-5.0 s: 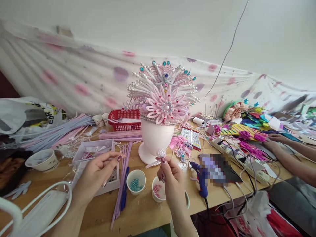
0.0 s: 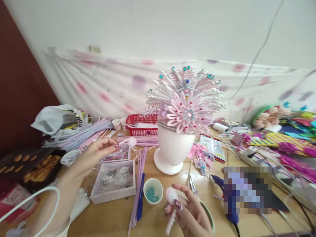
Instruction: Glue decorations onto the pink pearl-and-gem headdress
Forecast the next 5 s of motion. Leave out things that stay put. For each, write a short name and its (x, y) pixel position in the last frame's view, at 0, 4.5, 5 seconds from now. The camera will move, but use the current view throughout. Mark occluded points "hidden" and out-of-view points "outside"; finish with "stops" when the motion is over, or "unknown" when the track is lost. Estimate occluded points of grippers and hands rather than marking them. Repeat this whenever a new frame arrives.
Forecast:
pink pipe-cleaner spiral with pearl center: (131, 142) hidden (143, 116)

